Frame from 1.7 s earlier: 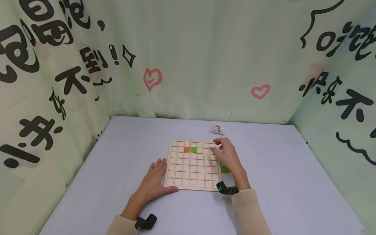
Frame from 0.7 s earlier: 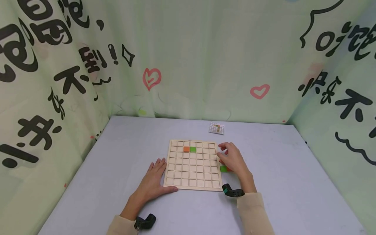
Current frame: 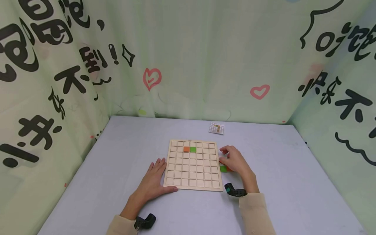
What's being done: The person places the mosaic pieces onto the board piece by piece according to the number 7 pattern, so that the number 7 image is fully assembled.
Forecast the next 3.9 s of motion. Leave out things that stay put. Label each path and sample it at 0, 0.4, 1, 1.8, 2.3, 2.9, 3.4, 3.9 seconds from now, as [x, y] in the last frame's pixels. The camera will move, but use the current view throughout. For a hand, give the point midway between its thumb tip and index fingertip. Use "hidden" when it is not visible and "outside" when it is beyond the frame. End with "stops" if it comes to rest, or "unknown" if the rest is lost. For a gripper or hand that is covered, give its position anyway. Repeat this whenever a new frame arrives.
orange square mosaic tile: hidden hidden [224, 160] [222, 158] [222, 156] [222, 153] [219, 151] [215, 150]

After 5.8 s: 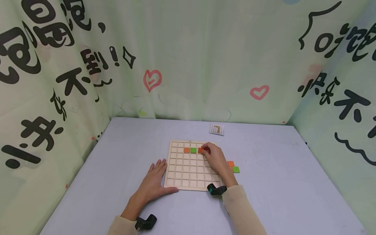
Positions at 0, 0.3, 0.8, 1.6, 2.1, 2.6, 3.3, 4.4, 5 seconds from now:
right hand: [206, 148] [206, 148] [205, 149] [205, 149] [205, 149] [206, 149] [206, 150] [215, 149] [218, 149]

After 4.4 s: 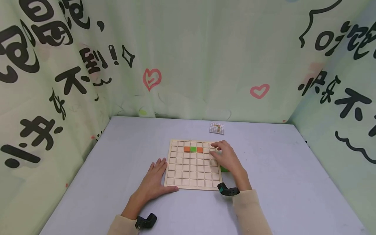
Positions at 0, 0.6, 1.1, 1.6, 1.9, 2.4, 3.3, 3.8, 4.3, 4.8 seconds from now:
green square mosaic tile: [224, 169] [224, 169] [224, 169] [224, 169] [224, 169] [223, 166] [223, 162] stops
right hand: [215, 148] [218, 148] [223, 151] [225, 157] [225, 162] [226, 164] [226, 162] stops

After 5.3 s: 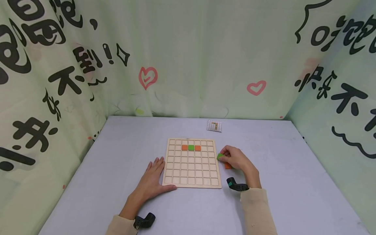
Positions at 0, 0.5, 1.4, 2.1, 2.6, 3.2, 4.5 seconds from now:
green square mosaic tile: [220, 157] [219, 155] [214, 151] [209, 151] [204, 151] [202, 153] [198, 153]
right hand: [224, 156] [223, 154] [219, 149] [214, 149] [210, 150] [207, 150] [203, 152]

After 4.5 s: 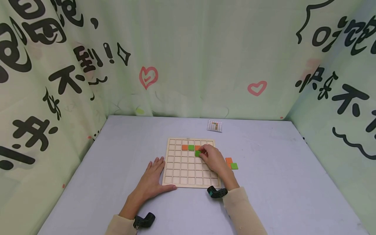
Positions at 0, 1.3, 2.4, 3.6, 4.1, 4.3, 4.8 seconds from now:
right hand: [204, 152] [203, 152] [203, 152] [210, 149] [216, 148] [217, 148] [222, 147]

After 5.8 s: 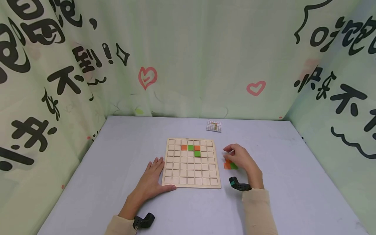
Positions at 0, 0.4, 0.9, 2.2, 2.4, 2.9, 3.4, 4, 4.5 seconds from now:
orange square mosaic tile: [227, 161] [227, 161] [228, 160] [228, 160] [227, 159] [226, 154] [226, 152] [222, 151] [219, 151]

